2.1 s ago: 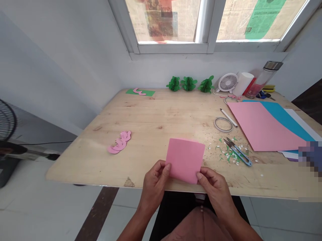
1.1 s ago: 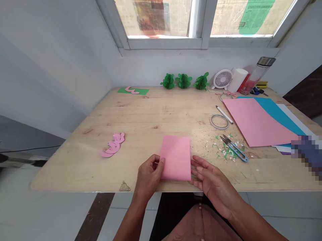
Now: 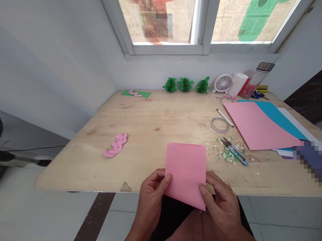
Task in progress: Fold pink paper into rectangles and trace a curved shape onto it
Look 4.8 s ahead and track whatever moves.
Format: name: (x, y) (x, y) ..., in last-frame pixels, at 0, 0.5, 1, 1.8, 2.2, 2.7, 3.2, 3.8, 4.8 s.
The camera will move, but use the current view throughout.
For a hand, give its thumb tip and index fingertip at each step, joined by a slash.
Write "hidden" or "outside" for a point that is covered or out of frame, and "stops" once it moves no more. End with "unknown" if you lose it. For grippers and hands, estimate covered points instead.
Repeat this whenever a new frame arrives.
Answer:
small folded pink paper: (186, 174) (188, 179) (194, 186) (193, 189) (193, 191) (193, 192) (195, 193) (194, 194) (192, 196)
left hand: (172, 175)/(170, 181) (174, 180)/(172, 183) (179, 188)/(175, 193) (180, 184)/(176, 191) (181, 184)/(175, 193) (182, 184)/(176, 194) (180, 185)/(177, 194) (178, 177)/(176, 185) (176, 169)/(172, 164)
right hand: (200, 186)/(194, 181) (204, 189)/(201, 183) (210, 169)/(202, 169) (210, 173)/(205, 179) (210, 175)/(205, 181) (210, 176)/(205, 183) (212, 175)/(208, 183) (210, 178)/(212, 187) (209, 178)/(209, 188)

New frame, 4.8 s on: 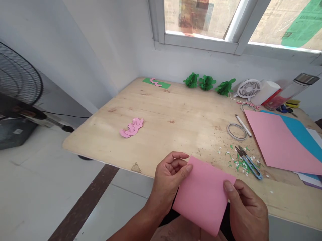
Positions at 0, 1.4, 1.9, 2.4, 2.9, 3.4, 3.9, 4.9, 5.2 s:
small folded pink paper: (204, 195) (204, 153) (206, 155) (205, 155) (208, 156) (186, 153) (182, 152) stops
left hand: (193, 164)/(187, 159) (209, 198)/(212, 174) unknown
right hand: (224, 182)/(221, 192) (223, 150)/(220, 157) (223, 150)/(220, 156) (223, 150)/(220, 158) (227, 149)/(226, 158) (204, 143)/(203, 153) (199, 142)/(197, 151) (198, 142)/(196, 148) (200, 144)/(198, 146)

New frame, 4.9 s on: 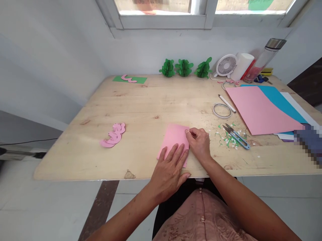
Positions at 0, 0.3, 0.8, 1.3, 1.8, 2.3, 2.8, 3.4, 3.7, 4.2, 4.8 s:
left hand: (189, 174)/(189, 152) (190, 174)/(189, 153) (191, 165)/(190, 149) (190, 155)/(192, 139) (188, 153)/(191, 138) stops
right hand: (187, 131)/(186, 137) (189, 132)/(188, 134) (193, 135)/(191, 130) (196, 136)/(192, 132) (195, 136)/(191, 132) (195, 136)/(190, 133) (195, 136)/(190, 133) (195, 136)/(191, 133) (196, 136)/(192, 133) stops

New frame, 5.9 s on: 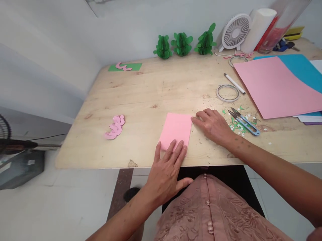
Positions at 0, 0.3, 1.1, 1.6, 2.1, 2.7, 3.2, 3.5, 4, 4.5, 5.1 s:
left hand: (193, 180)/(188, 148) (194, 186)/(187, 155) (194, 172)/(189, 148) (194, 173)/(188, 150) (197, 175)/(188, 149) (196, 180)/(185, 155) (195, 183)/(186, 158) (200, 179)/(189, 153) (196, 182)/(185, 155) (186, 174)/(172, 150) (182, 173)/(173, 149)
right hand: (199, 122)/(194, 121) (200, 123)/(193, 122) (200, 124)/(195, 122) (205, 119)/(197, 115) (187, 141)/(183, 135) stops

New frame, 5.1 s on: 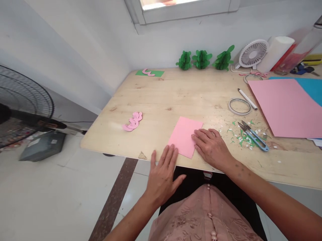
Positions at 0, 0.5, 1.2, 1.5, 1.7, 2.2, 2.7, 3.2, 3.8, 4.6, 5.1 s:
left hand: (186, 173)/(181, 149) (180, 174)/(175, 150) (177, 173)/(174, 149) (178, 173)/(174, 150) (177, 167)/(175, 151) (174, 147)/(168, 133) (162, 145)/(155, 130) (170, 165)/(170, 147) (177, 167)/(179, 149) (182, 170)/(181, 152) (183, 172)/(181, 152)
right hand: (196, 144)/(192, 138) (181, 158)/(175, 152) (201, 166)/(193, 163) (195, 167)/(189, 158) (190, 168)/(184, 157) (190, 168)/(185, 156) (190, 167)/(186, 157) (191, 167)/(185, 158) (191, 164)/(186, 154) (188, 164)/(183, 150) (206, 142)/(204, 132)

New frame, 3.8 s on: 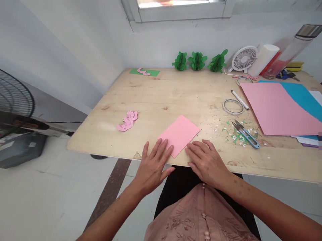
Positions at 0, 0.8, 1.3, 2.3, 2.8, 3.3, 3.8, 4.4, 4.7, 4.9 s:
small folded pink paper: (178, 136) (176, 134) (176, 134) (176, 136) (180, 147) (203, 137) (205, 139) (192, 158) (193, 153) (193, 152)
left hand: (174, 167)/(176, 149) (179, 170)/(178, 152) (180, 172)/(178, 152) (171, 166)/(176, 154) (151, 159)/(156, 153) (188, 147)/(178, 126) (201, 152)/(196, 129) (177, 168)/(184, 168) (178, 163)/(183, 160) (176, 162)/(171, 148)
right hand: (189, 164)/(183, 153) (185, 163)/(180, 150) (203, 141)/(200, 132) (205, 138)/(202, 127) (201, 153)/(199, 132) (210, 146)/(211, 155) (210, 147)/(206, 154) (207, 179)/(199, 176) (207, 167)/(203, 161) (207, 161)/(209, 147)

